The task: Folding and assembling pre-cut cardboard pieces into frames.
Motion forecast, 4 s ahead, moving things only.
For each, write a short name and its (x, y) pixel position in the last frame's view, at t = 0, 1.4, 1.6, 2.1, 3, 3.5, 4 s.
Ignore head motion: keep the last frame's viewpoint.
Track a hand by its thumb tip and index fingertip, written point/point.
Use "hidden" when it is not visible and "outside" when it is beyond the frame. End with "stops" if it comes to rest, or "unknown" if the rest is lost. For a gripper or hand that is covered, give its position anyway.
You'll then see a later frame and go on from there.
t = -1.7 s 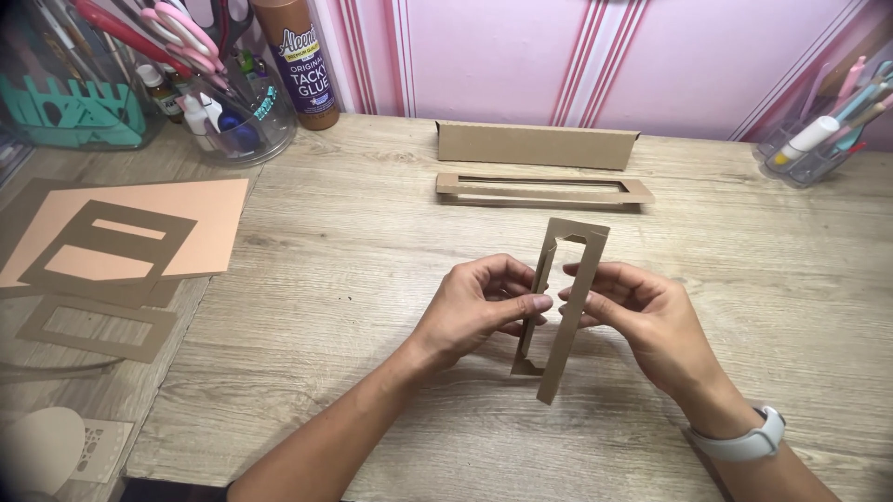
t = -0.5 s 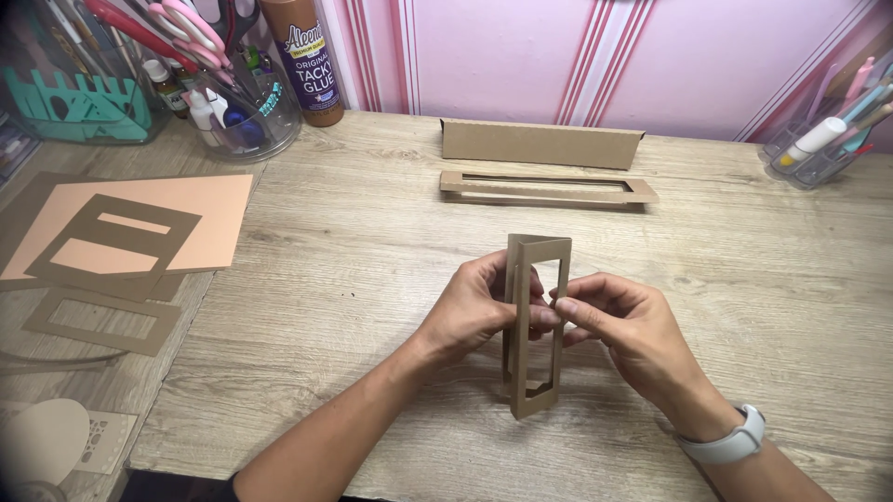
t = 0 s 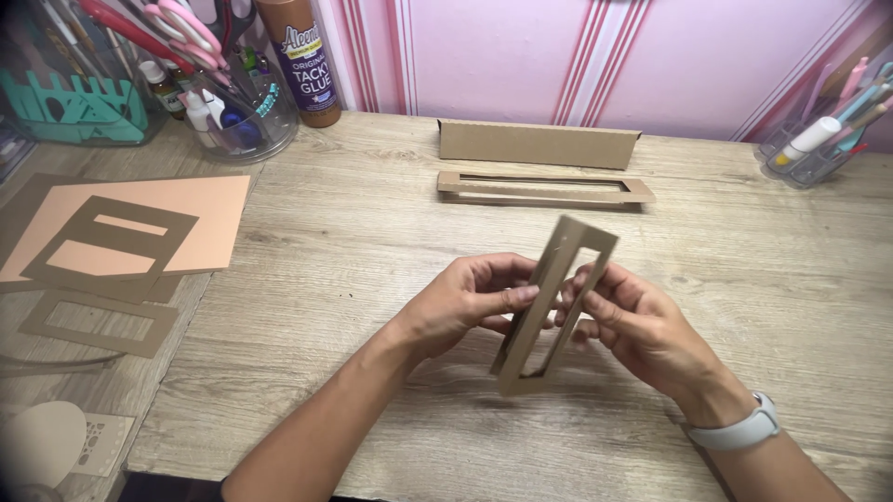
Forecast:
folded narrow cardboard frame: (555, 305) (567, 297) (568, 298) (567, 298) (568, 292) (566, 295) (562, 298)
left hand: (545, 298)/(553, 275) (547, 301)/(551, 256) (559, 304)/(560, 248) (568, 312)/(545, 270) (556, 290)/(557, 258) (555, 297)/(560, 274) (552, 297)/(551, 258)
right hand: (584, 295)/(572, 282) (596, 286)/(579, 275) (596, 284)/(578, 272) (597, 282)/(582, 269) (597, 280)/(580, 266) (594, 282)/(579, 267) (588, 286)/(572, 273)

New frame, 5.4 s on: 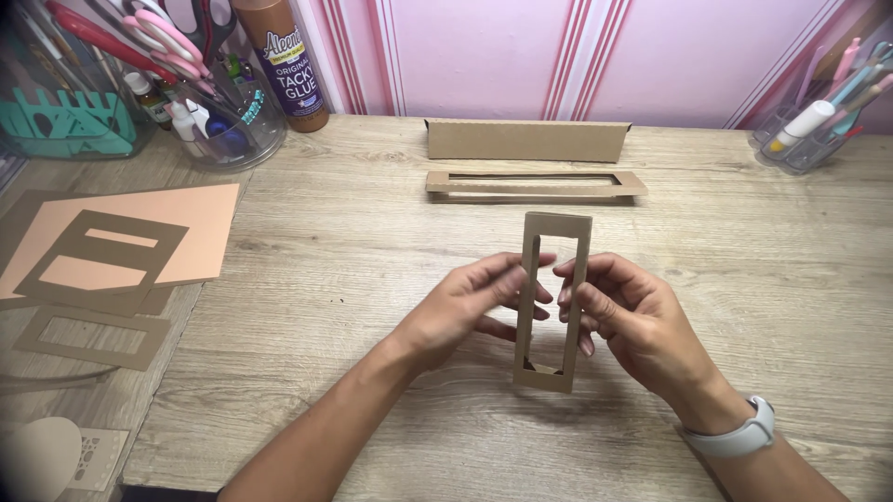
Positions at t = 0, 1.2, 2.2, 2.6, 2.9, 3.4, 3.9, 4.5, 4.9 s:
folded narrow cardboard frame: (553, 301) (564, 294) (514, 263) (512, 269) (510, 268) (502, 262) (506, 266) (503, 263) (509, 269)
left hand: (524, 268)/(548, 262) (554, 318)/(575, 316) (519, 276)/(530, 274) (519, 281)/(537, 275) (500, 281)/(537, 272) (495, 285)/(531, 269) (509, 284)/(536, 277) (507, 281)/(534, 277) (512, 283)/(537, 287)
right hand: (579, 285)/(561, 272) (586, 290)/(579, 266) (570, 304)/(569, 271) (576, 297)/(582, 262) (572, 297)/(581, 267) (571, 298)/(578, 258) (570, 298)/(585, 264) (562, 296)/(569, 261) (569, 289)/(575, 269)

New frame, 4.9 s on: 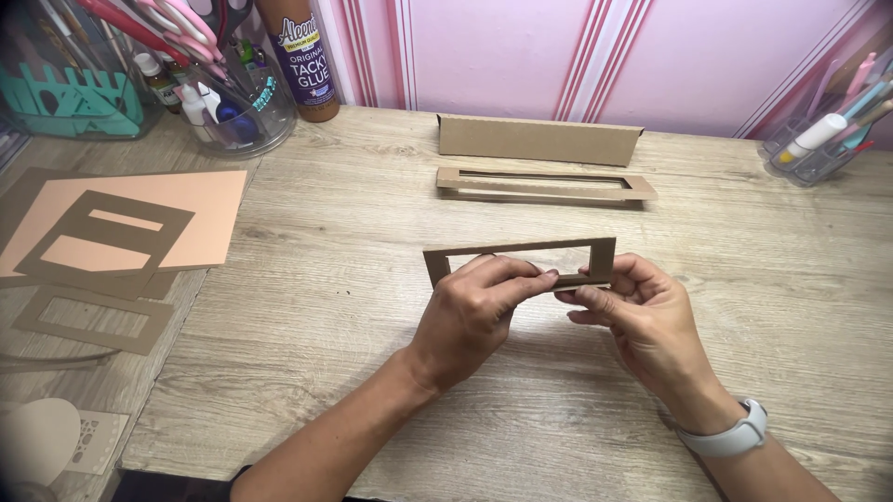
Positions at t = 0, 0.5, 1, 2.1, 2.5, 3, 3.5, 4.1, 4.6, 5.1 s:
folded narrow cardboard frame: (520, 268) (523, 272) (533, 278) (566, 257) (567, 262) (517, 244) (456, 231) stops
cardboard sheet with two windows: (106, 243) (106, 243) (106, 243) (106, 243) (106, 243) (106, 243) (106, 243) (101, 229) (491, 352) (522, 343)
left hand: (524, 282)/(549, 287) (526, 280)/(546, 289) (537, 286)/(552, 300) (508, 271)/(503, 257) (484, 259)/(503, 240) (456, 239)/(450, 208) (179, 267)/(187, 242) (106, 245)/(127, 249) (601, 452)/(579, 414) (545, 297)/(549, 273)
right hand: (579, 291)/(586, 271) (576, 296)/(579, 279) (568, 301)/(571, 286) (610, 283)/(607, 273) (608, 289)/(615, 273) (559, 275)/(558, 222) (489, 254)/(477, 236) (508, 289)/(497, 275) (559, 343)/(540, 297) (576, 301)/(563, 266)

